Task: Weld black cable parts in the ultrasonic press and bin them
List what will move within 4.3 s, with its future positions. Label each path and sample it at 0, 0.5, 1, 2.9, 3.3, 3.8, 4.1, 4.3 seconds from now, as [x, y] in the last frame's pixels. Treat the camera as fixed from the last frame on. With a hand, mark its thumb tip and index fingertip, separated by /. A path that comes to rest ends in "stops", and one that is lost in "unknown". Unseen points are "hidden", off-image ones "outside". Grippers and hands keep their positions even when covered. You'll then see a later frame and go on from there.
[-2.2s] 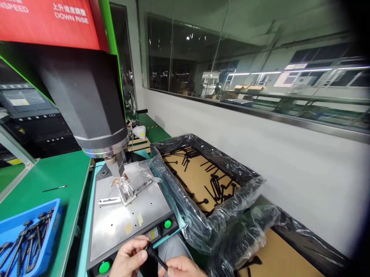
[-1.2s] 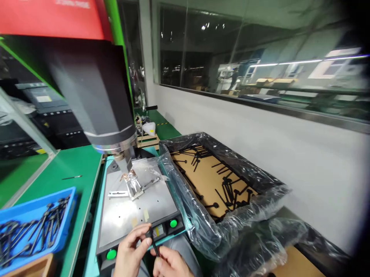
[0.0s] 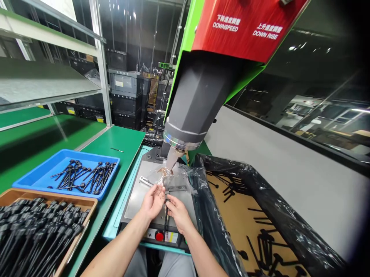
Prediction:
black cable part with round head: [166, 215] [166, 180] stops
clear plastic film sheet: [176, 182] [172, 171] [169, 166] stops
left hand: [158, 184]/[158, 185] [163, 174]/[162, 176] [160, 171]/[161, 172] unknown
right hand: [166, 199]/[165, 194] [168, 180]/[169, 174] [165, 171]/[166, 167] [177, 173]/[178, 174] [179, 172]/[179, 174] [184, 174]/[178, 177] [187, 176]/[180, 178] [191, 195]/[186, 196]

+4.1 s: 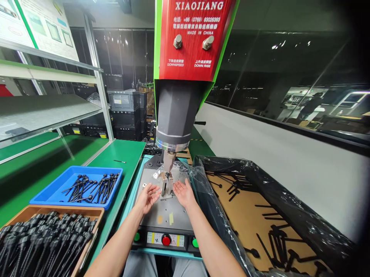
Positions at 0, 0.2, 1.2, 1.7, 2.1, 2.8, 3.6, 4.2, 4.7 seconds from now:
black cable part with round head: [165, 186] [165, 186] [165, 186] [165, 186] [165, 186] [165, 186] [164, 185] [169, 206] [167, 223]
clear plastic film sheet: [171, 173] [171, 173] [171, 173] [171, 173] [171, 173] [171, 173] [170, 175] [170, 186] [172, 182]
left hand: [152, 182]/[155, 186] [146, 202]/[146, 203] [135, 232]/[133, 217] [138, 220]/[137, 215] [161, 194]/[161, 193] [154, 182]/[154, 178] [158, 183]/[158, 177] [156, 199]/[156, 194] [169, 225]/[171, 224]
right hand: [186, 178]/[180, 180] [191, 196]/[187, 198] [199, 241]/[204, 226] [198, 240]/[204, 227] [197, 241]/[204, 227] [199, 232]/[201, 224] [166, 174]/[168, 174] [173, 204]/[172, 202] [168, 224]/[168, 215]

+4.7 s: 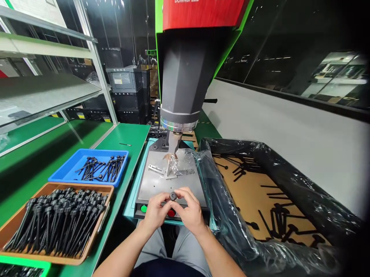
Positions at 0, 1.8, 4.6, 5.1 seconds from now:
black cable part with round head: hidden hidden [225, 232] [174, 209]
small black round cap: hidden hidden [163, 189] [172, 203]
left hand: [174, 201]/[176, 200] [14, 259]/[17, 254] [163, 190]/[164, 186] [171, 206]/[170, 201]

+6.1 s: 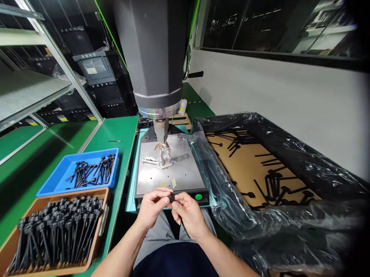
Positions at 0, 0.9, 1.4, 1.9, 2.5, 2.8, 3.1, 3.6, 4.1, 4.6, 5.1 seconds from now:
black cable part with round head: [172, 200] [185, 176] [202, 163] [219, 183] [223, 186] [228, 196] [210, 214] [194, 216] [190, 214] [169, 158] [164, 150]
clear plastic film sheet: [171, 153] [171, 153] [170, 151] [181, 164] [185, 175] [180, 181] [182, 175] [179, 172] [172, 167] [171, 164] [170, 160]
left hand: [169, 201]/[169, 195] [151, 168]/[154, 168] [152, 166]/[149, 162] [163, 185]/[160, 178] [168, 198]/[169, 192] [168, 199]/[169, 193] [164, 199]/[166, 198] [158, 169]/[155, 164] [158, 161]/[157, 155] [153, 156]/[149, 146] [150, 153]/[146, 144]
right hand: [173, 201]/[174, 202] [189, 157]/[184, 158] [205, 143]/[204, 143] [218, 161]/[218, 161] [225, 161]/[225, 161] [232, 171]/[231, 171] [207, 200]/[205, 195] [191, 197]/[188, 195] [185, 196]/[181, 196] [165, 159]/[166, 154] [161, 147]/[162, 142]

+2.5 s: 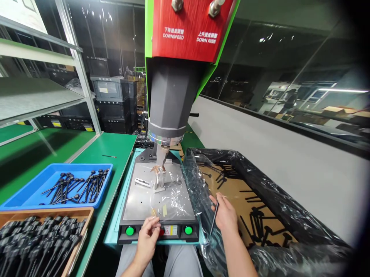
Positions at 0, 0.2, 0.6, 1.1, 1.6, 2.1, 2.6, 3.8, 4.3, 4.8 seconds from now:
black cable part with round head: [214, 217] [219, 229] [200, 250] [183, 252] [179, 249] [165, 181] [160, 172] [157, 181] stops
clear plastic film sheet: [178, 202] [173, 207] [175, 201] [174, 197] [169, 190] [168, 187] [167, 183] stops
left hand: [159, 226]/[160, 219] [160, 226]/[160, 220] [155, 226]/[157, 225] [153, 191]/[150, 185] [156, 182]/[155, 176] [153, 176]/[148, 166] [151, 173]/[146, 163] [145, 177]/[138, 166] [145, 176]/[140, 168] [135, 184]/[130, 180]
right hand: [217, 192]/[216, 192] [223, 202]/[221, 202] [199, 231]/[196, 227] [183, 227]/[179, 225] [177, 225]/[172, 225] [162, 181]/[163, 176] [159, 168]/[160, 164] [172, 173]/[171, 169] [168, 178]/[167, 176] [183, 201]/[180, 199]

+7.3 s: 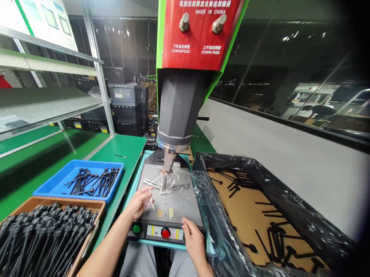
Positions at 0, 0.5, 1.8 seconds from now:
black cable part with round head: [165, 183] [166, 178] [177, 240]
clear plastic film sheet: [173, 189] [172, 189] [167, 195]
left hand: [153, 193]/[152, 188] [156, 187]/[152, 173] [154, 203]/[150, 194]
right hand: [185, 225]/[182, 220] [168, 182]/[170, 173] [177, 215]/[175, 214]

